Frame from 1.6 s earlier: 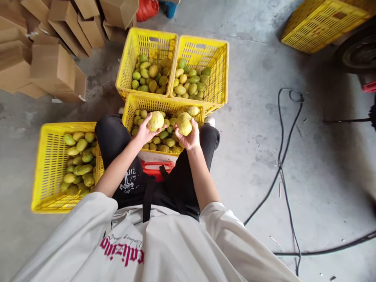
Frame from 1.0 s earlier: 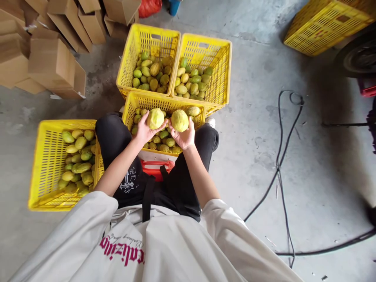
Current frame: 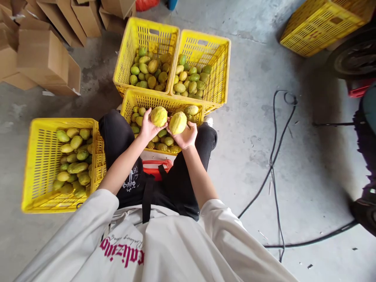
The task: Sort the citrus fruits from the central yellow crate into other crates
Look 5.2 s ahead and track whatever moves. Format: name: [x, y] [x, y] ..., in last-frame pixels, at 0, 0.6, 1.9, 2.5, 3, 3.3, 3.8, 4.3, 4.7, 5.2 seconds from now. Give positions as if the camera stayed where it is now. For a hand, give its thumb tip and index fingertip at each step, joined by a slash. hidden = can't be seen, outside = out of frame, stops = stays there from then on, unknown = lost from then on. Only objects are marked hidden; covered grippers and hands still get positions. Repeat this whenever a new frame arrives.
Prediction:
round wrinkled yellow citrus fruit: [159, 117] [163, 119] [162, 115] [163, 114] [155, 139] [157, 137] [158, 137] [157, 136] [161, 136] [161, 136]
large elongated yellow citrus fruit: [177, 123] [181, 125] [179, 120] [183, 119] [175, 144] [175, 142] [179, 140] stops
left hand: [152, 108]/[162, 106] [155, 109]/[170, 113] [155, 107]/[166, 107] [156, 107]/[167, 106] [151, 125]/[158, 126] [153, 125]/[158, 129] [153, 126]/[160, 131] [153, 126]/[159, 128] [157, 127]/[161, 130] [155, 128]/[162, 129]
right hand: [188, 119]/[179, 113] [189, 116]/[178, 115] [183, 117]/[177, 115] [191, 115]/[180, 115] [182, 136]/[174, 136] [180, 134]/[174, 135] [182, 133]/[176, 135] [186, 132]/[175, 133] [183, 131]/[178, 133] [185, 135]/[177, 135]

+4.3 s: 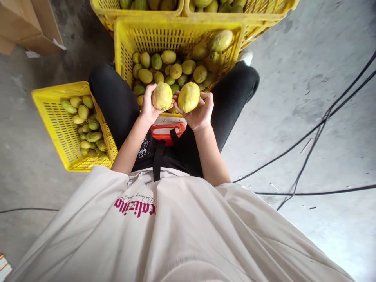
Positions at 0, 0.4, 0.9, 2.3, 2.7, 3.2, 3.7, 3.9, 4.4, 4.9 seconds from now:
large elongated yellow citrus fruit: [189, 97] [190, 96] [190, 98] [194, 93] [197, 94] [194, 92] stops
right hand: [202, 85]/[186, 88] [198, 84]/[190, 88] [200, 89]/[189, 91] [208, 86]/[197, 84] [208, 80]/[200, 86] [207, 87]/[200, 87] [204, 90]/[198, 84] [204, 89]/[197, 83] [203, 91]/[198, 84] [203, 86]/[197, 86]

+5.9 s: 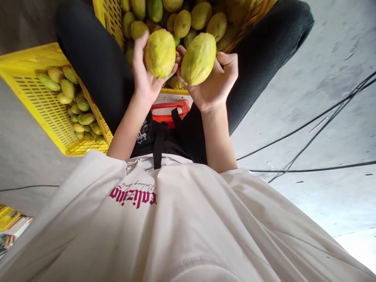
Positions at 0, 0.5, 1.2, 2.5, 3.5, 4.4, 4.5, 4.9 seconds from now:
round wrinkled yellow citrus fruit: [160, 53] [166, 52] [154, 55] [145, 82] [146, 72] [146, 71] [145, 67] [140, 64]
large elongated yellow citrus fruit: [199, 59] [206, 55] [202, 62] [194, 81] [211, 75] [206, 71] [203, 67] [206, 67]
left hand: [147, 28]/[164, 34] [145, 26]/[166, 33] [134, 32]/[154, 42] [144, 68]/[149, 72] [142, 58]/[150, 62] [139, 60]/[149, 60] [134, 58]/[147, 57] [135, 50]/[144, 50]
right hand: [219, 46]/[206, 36] [219, 38]/[211, 31] [216, 45]/[208, 49] [196, 64]/[193, 68] [219, 65]/[214, 66] [215, 54]/[210, 59] [214, 52]/[207, 56] [210, 59]/[207, 57]

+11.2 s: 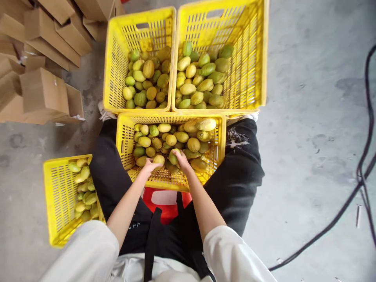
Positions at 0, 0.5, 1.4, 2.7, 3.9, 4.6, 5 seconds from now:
ridged yellow citrus fruit: [159, 161] [144, 194] [139, 183] [141, 176] [143, 181] [138, 181] [142, 180]
smooth green citrus fruit: [175, 157] [181, 178] [180, 186] [182, 179] [185, 179] [184, 184] [182, 181]
left hand: [164, 164]/[156, 157] [144, 192]/[147, 181] [132, 176]/[140, 178] [133, 171]/[141, 167] [136, 173]/[144, 175] [131, 173]/[142, 172] [133, 175]/[141, 171]
right hand: [173, 149]/[174, 151] [188, 173]/[180, 170] [181, 182]/[182, 177] [183, 172]/[180, 171] [188, 173]/[183, 172] [186, 172]/[181, 173] [188, 177]/[182, 172]

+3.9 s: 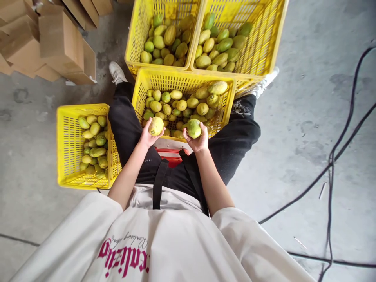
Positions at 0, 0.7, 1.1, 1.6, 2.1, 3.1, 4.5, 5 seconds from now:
right hand: [198, 123]/[193, 122] [196, 122]/[191, 123] [198, 125]/[192, 122] [195, 125]/[190, 125] [205, 119]/[196, 120] [198, 124]/[194, 120] [196, 121]/[192, 123] [192, 122]/[188, 124]

